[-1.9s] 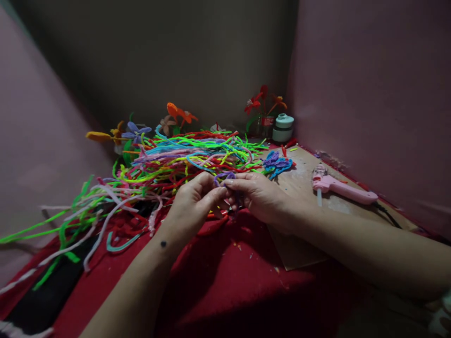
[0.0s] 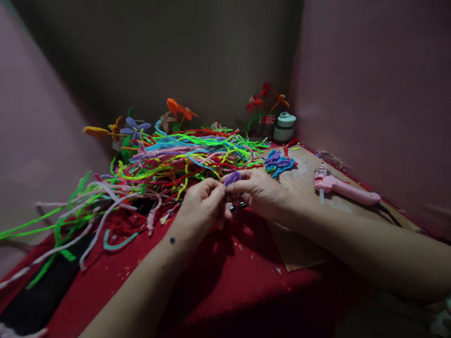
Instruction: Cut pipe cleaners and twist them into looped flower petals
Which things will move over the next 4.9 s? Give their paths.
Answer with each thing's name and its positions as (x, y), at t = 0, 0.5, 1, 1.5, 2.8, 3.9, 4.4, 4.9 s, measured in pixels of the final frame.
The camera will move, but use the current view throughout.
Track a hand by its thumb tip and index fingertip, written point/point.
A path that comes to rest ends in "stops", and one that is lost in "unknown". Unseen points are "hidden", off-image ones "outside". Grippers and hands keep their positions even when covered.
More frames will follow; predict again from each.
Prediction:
purple looped pipe cleaner petal: (231, 179) (230, 178) (223, 173) (222, 174) (222, 175) (230, 188) (229, 190) (230, 185)
left hand: (230, 187)/(228, 195) (229, 185)/(228, 195) (222, 182)/(219, 187) (224, 188)/(219, 190) (229, 189)/(220, 191) (230, 205)/(218, 205) (228, 210)/(212, 211) (230, 198)/(225, 199)
right hand: (225, 192)/(225, 185) (229, 183)/(233, 187) (224, 191)/(225, 195) (232, 168)/(238, 173) (227, 186)/(229, 188) (226, 181)/(230, 192) (225, 179)/(231, 187) (225, 179)/(232, 188)

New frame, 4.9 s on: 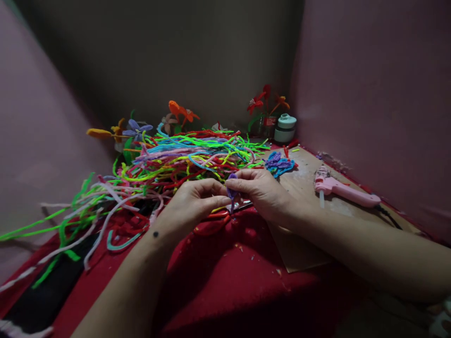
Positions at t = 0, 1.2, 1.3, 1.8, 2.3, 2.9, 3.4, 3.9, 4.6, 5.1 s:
purple looped pipe cleaner petal: (232, 187) (216, 182) (217, 182) (221, 182) (222, 195) (222, 184) (231, 178) (233, 170) (236, 174) (222, 185)
left hand: (231, 199)/(227, 200) (225, 187)/(221, 192) (225, 187)/(220, 193) (227, 186)/(226, 184) (218, 185)/(218, 193) (229, 186)/(224, 193) (225, 190)/(225, 199) (206, 173)/(208, 180) (233, 192)/(230, 205) (223, 187)/(224, 185)
right hand: (227, 181)/(234, 189) (220, 199)/(227, 207) (218, 199)/(226, 207) (221, 195)/(231, 208) (220, 200)/(231, 210) (222, 192)/(230, 203) (226, 182)/(231, 191) (230, 173)/(235, 178) (229, 176)/(232, 183) (222, 195)/(224, 200)

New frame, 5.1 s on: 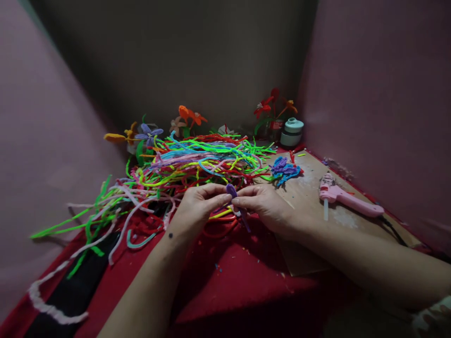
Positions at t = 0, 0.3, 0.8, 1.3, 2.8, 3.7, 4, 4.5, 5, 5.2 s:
purple looped pipe cleaner petal: (233, 194) (231, 195) (232, 194) (233, 199) (235, 201) (241, 190) (247, 179) (245, 183) (238, 186) (239, 186)
left hand: (233, 196)/(233, 194) (234, 199)/(233, 194) (237, 196)/(235, 195) (236, 199)/(233, 202) (237, 199)/(236, 204) (231, 196)/(228, 204) (230, 188)/(228, 195) (254, 206)/(245, 210) (231, 189)/(227, 198) (232, 190)/(227, 199)
right hand: (233, 203)/(234, 208) (231, 207)/(234, 212) (234, 207)/(240, 214) (239, 207)/(241, 217) (230, 211)/(241, 221) (235, 194)/(243, 204) (242, 182)/(244, 191) (240, 185)/(247, 196) (240, 198)/(244, 199) (238, 196)/(241, 197)

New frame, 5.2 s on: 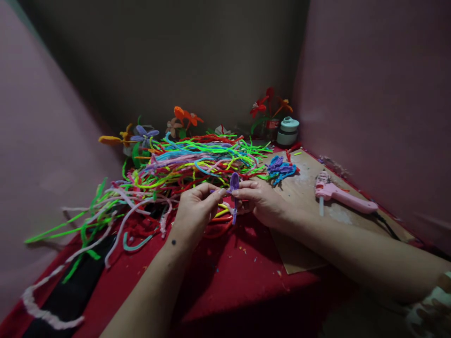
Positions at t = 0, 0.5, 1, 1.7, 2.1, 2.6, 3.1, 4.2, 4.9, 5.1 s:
purple looped pipe cleaner petal: (234, 186) (235, 186) (230, 195) (226, 199) (227, 204) (227, 207) (237, 185) (239, 186) (238, 191) (241, 186)
left hand: (227, 190)/(222, 199) (228, 195)/(225, 201) (230, 195)/(228, 194) (231, 198)/(230, 203) (228, 194)/(227, 197) (226, 197)/(225, 203) (236, 200)/(231, 197) (225, 193)/(228, 194) (234, 203)/(230, 209) (232, 200)/(232, 208)
right hand: (233, 196)/(236, 197) (231, 192)/(242, 200) (226, 205)/(236, 212) (230, 210)/(237, 218) (229, 211)/(240, 220) (226, 214)/(236, 222) (231, 197)/(233, 194) (234, 191)/(239, 195) (233, 197)/(233, 201) (233, 195)/(243, 200)

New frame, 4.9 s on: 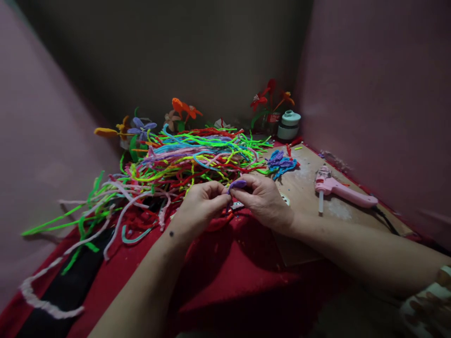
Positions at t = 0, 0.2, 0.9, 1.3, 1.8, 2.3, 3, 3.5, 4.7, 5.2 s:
purple looped pipe cleaner petal: (237, 185) (240, 180) (232, 183) (239, 178) (242, 178) (243, 175) (277, 146) (278, 152) (281, 148) (285, 150)
left hand: (233, 197)/(228, 202) (231, 194)/(230, 202) (226, 184)/(236, 205) (225, 196)/(227, 198) (229, 196)/(229, 197) (233, 194)/(233, 200) (259, 156)/(256, 158) (270, 158)/(268, 159) (271, 156)/(269, 159) (256, 154)/(258, 158)
right hand: (232, 191)/(232, 195) (232, 189)/(242, 194) (233, 187)/(231, 188) (233, 185)/(245, 190) (233, 186)/(245, 188) (234, 182)/(238, 186) (221, 247)/(236, 248) (224, 251)/(219, 251) (221, 251)/(215, 250) (220, 252)/(237, 252)

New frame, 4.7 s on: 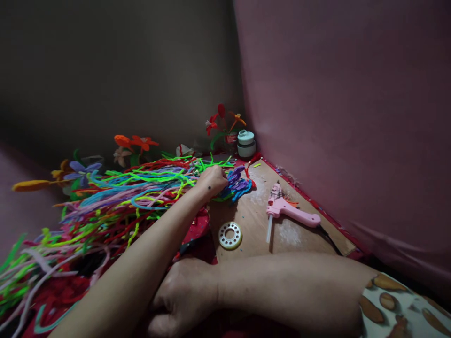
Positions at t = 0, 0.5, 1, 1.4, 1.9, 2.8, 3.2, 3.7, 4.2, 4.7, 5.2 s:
purple looped pipe cleaner petal: (235, 174) (227, 183) hidden hidden hidden hidden hidden hidden hidden hidden hidden
left hand: (227, 182)/(227, 184) (197, 192)/(203, 194) (131, 205)/(130, 185) (136, 212)/(143, 203) (144, 218)/(149, 211) (142, 218)/(144, 202) (142, 218)/(146, 205) (143, 218)/(146, 207) (155, 220)/(158, 215) (164, 226)/(164, 219) (167, 226)/(168, 215)
right hand: (146, 334)/(148, 326) (140, 337)/(168, 328) (113, 326)/(141, 328) (148, 180)/(146, 182) (158, 185)/(151, 181) (150, 204)/(143, 206) (163, 180)/(157, 176) (160, 190)/(156, 191) (156, 194)/(153, 188) (139, 198)/(139, 193) (115, 194)/(122, 197)

